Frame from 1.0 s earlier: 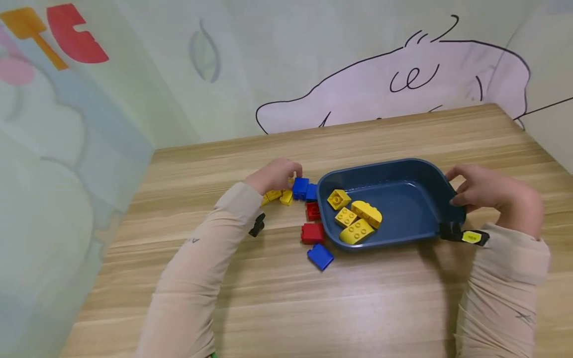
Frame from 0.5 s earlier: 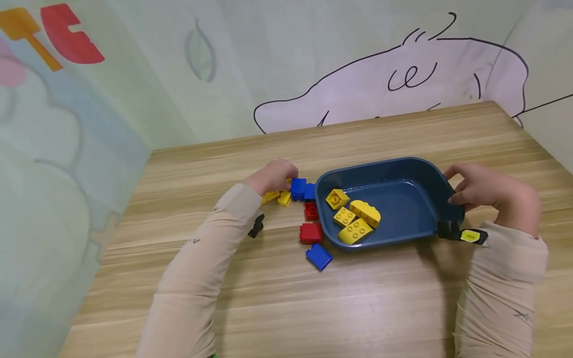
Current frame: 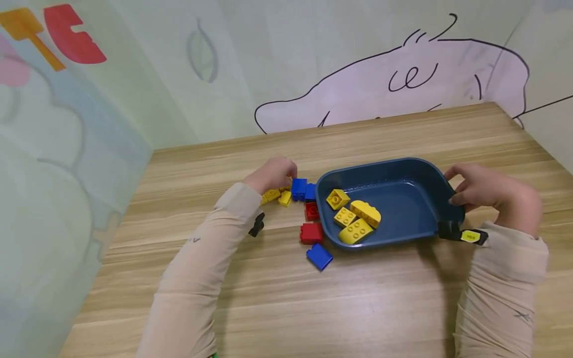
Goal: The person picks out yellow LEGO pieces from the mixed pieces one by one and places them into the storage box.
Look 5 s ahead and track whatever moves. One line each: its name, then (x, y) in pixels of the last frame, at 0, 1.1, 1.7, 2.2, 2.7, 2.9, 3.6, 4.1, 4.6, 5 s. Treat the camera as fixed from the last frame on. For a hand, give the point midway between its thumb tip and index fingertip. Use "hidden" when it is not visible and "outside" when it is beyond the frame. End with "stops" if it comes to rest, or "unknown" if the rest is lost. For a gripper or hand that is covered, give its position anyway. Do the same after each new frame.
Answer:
small yellow brick: (289, 182) (290, 175) (318, 153) (354, 154) (372, 173) (377, 175) (391, 189) (394, 202) (386, 201) (386, 201)
left hand: (282, 181) (283, 176) (311, 157) (345, 158) (363, 175) (367, 179) (380, 192) (383, 203) (381, 200) (377, 189)

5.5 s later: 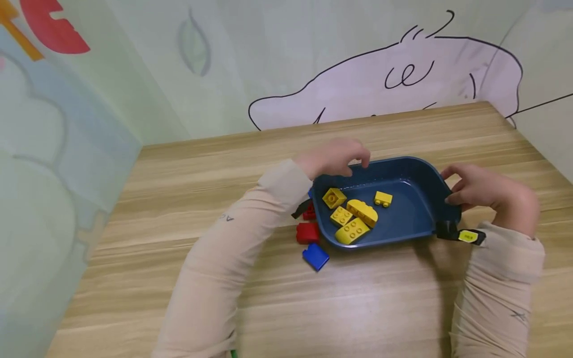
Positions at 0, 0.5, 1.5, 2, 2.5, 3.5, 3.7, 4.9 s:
small yellow brick: (280, 197) (280, 197) (284, 193) (285, 183) (296, 169) (347, 167) (356, 169) (370, 188)
left hand: (348, 172) (298, 174) (274, 198) (275, 186) (288, 174) (334, 171) (343, 174) (360, 187)

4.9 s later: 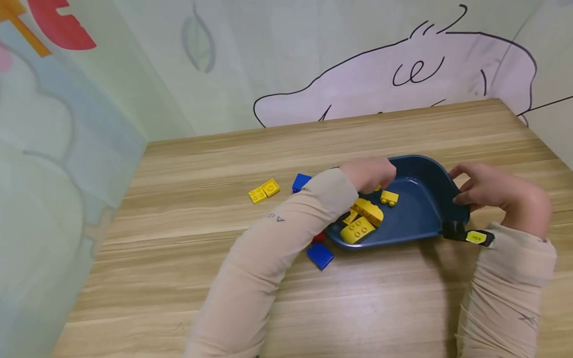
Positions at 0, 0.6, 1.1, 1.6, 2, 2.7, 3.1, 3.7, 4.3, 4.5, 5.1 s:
left hand: (366, 187) (369, 192) (368, 192) (366, 194) (354, 188) (316, 182) (291, 173) (271, 181) (271, 190) stops

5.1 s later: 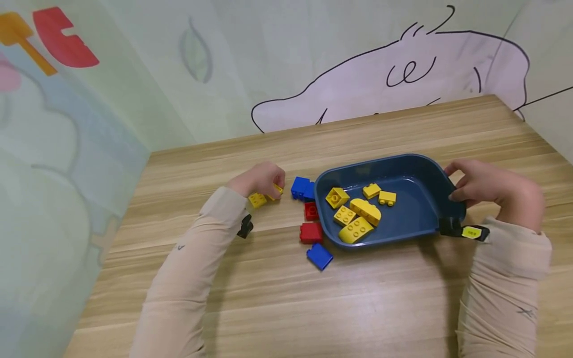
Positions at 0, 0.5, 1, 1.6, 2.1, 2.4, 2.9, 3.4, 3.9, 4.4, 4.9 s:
flat yellow square plate: (274, 191) (280, 181) (302, 159) (343, 151) (371, 156) (389, 165) (408, 210) (401, 220) (400, 219) (395, 214) (395, 214)
left hand: (269, 192) (273, 183) (296, 165) (335, 159) (362, 162) (378, 171) (396, 211) (390, 222) (391, 220) (392, 218) (381, 208)

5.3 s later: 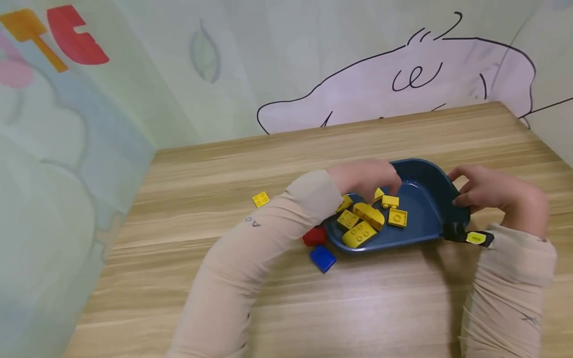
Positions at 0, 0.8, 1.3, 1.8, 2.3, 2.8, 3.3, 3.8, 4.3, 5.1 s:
flat yellow studded plate: (261, 199) (261, 199) (261, 199) (264, 198) (277, 181) (338, 162) (376, 166) (398, 169) (413, 177) hidden
left hand: (368, 199) (276, 188) (259, 201) (256, 202) (268, 186) (326, 170) (363, 172) (385, 173) (402, 180) unknown

